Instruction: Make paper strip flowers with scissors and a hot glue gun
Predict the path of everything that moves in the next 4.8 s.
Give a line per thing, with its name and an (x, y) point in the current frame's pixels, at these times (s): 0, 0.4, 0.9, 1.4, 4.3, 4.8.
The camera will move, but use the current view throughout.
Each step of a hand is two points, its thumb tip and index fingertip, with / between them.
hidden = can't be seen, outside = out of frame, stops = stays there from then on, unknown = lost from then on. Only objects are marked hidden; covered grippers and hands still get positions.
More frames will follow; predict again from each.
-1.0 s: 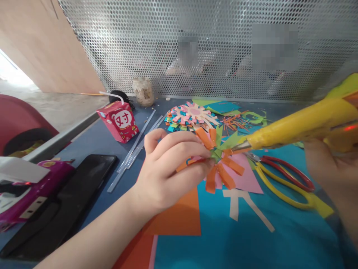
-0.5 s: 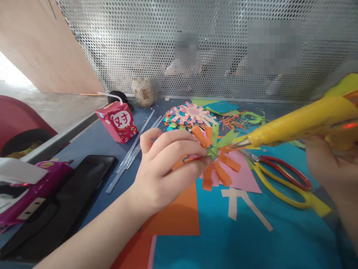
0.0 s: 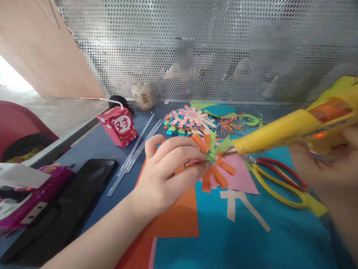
multicolored paper flower with green ribbon tails: (212, 158) (213, 161) (207, 157) (206, 155) (204, 158) (187, 144)
yellow hot glue gun: (307, 127) (298, 126) (278, 130) (273, 123) (288, 152) (288, 152)
left hand: (201, 163)/(204, 171) (204, 164)/(206, 172) (195, 158)/(200, 167) (193, 157)/(199, 165) (195, 158)/(200, 164) (193, 150)/(191, 151)
right hand: (283, 142)/(315, 150) (284, 139)/(287, 131) (272, 139)/(285, 134) (269, 139)/(294, 121) unknown

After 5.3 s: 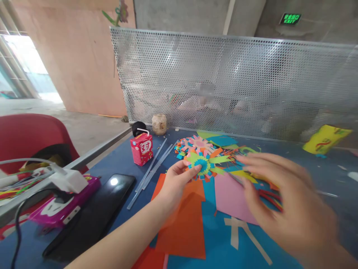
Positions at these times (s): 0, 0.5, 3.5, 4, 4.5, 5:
multicolored paper flower with green ribbon tails: (201, 164) (210, 172) (229, 195) (228, 195) (228, 192) (218, 182)
left hand: (202, 166)/(199, 165) (212, 175)/(208, 169) (218, 198)/(224, 204) (215, 196)/(223, 202) (216, 196)/(223, 198) (218, 180)/(210, 180)

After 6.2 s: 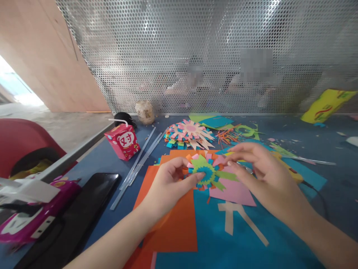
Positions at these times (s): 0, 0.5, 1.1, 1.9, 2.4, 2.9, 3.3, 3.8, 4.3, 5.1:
multicolored paper flower with green ribbon tails: (205, 173) (216, 184) (216, 186) (217, 186) (216, 186) (216, 186) (216, 186) (205, 170) (203, 173) (205, 173)
left hand: (203, 173)/(198, 171) (202, 189)/(209, 199) (203, 191)/(209, 199) (203, 192)/(212, 197) (204, 193)/(214, 197) (204, 193)/(214, 198) (204, 192)/(213, 197) (202, 173)/(197, 171) (202, 169)/(197, 172) (205, 171)/(197, 171)
right hand: (229, 161)/(229, 155) (238, 176)/(248, 180) (242, 178)/(246, 192) (238, 182)/(239, 188) (236, 181)/(237, 188) (237, 182)/(235, 188) (239, 180)/(238, 189) (233, 165)/(231, 164) (225, 166)/(224, 160) (226, 166)/(226, 157)

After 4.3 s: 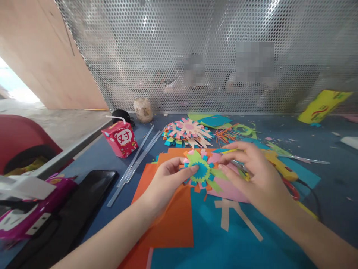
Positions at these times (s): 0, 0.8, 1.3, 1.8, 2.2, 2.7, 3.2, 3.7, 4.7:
multicolored paper flower with green ribbon tails: (200, 170) (202, 171) (215, 183) (212, 180) (212, 180) (212, 179) (194, 161) (198, 168) (200, 171)
left hand: (199, 166)/(194, 169) (202, 168)/(194, 169) (199, 185)/(209, 193) (198, 184)/(208, 193) (197, 184)/(208, 192) (199, 184)/(208, 191) (193, 163)/(187, 163) (199, 166)/(193, 164) (202, 169)/(195, 166)
right hand: (222, 163)/(221, 158) (222, 163)/(223, 154) (234, 171)/(241, 172) (240, 175)/(240, 185) (236, 175)/(237, 184) (238, 178)/(238, 183) (230, 157)/(225, 149) (215, 164)/(217, 154) (215, 164)/(217, 157)

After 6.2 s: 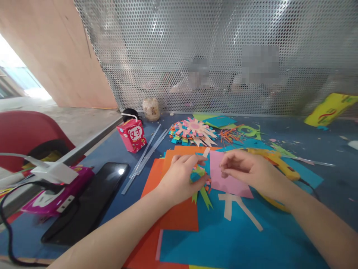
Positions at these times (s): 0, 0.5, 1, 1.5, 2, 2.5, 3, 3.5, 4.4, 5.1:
multicolored paper flower with green ribbon tails: (200, 181) (200, 181) (200, 181) (200, 181) (200, 181) (200, 181) (196, 182) (198, 178) (203, 140) (197, 137)
left hand: (207, 176)/(207, 164) (212, 182)/(213, 160) (224, 182)/(236, 155) (224, 177)/(248, 159) (219, 164)/(216, 134) (219, 165)/(228, 138) (199, 185)/(190, 163) (200, 179)/(196, 149) (201, 141)/(184, 125) (194, 136)/(177, 126)
right hand: (224, 172)/(222, 169) (231, 155)/(223, 152) (234, 162)/(219, 151) (232, 162)/(219, 158) (220, 165)/(212, 169) (225, 168)/(224, 170) unknown

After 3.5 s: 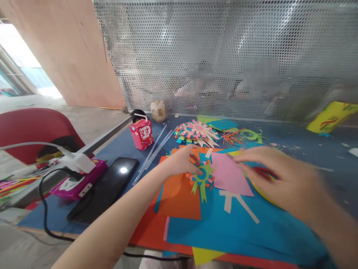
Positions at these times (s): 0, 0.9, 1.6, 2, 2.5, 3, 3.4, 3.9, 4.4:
multicolored paper flower with green ribbon tails: (201, 174) (208, 138) (203, 136) (202, 136) (215, 154) (213, 155) (213, 151) (213, 152) (213, 155)
left hand: (203, 175)/(199, 148) (206, 140)/(191, 126) (200, 135)/(185, 127) (199, 134)/(185, 125) (213, 152)/(200, 135) (212, 152)/(201, 136) (211, 154)/(204, 143) stops
right hand: (238, 164)/(232, 163) (212, 146)/(216, 157) (213, 154)/(215, 163) (221, 155)/(222, 162) (226, 148)/(216, 155) (218, 156)/(216, 157) (219, 155)/(216, 152) (218, 156)/(218, 154) (216, 156)/(217, 154)

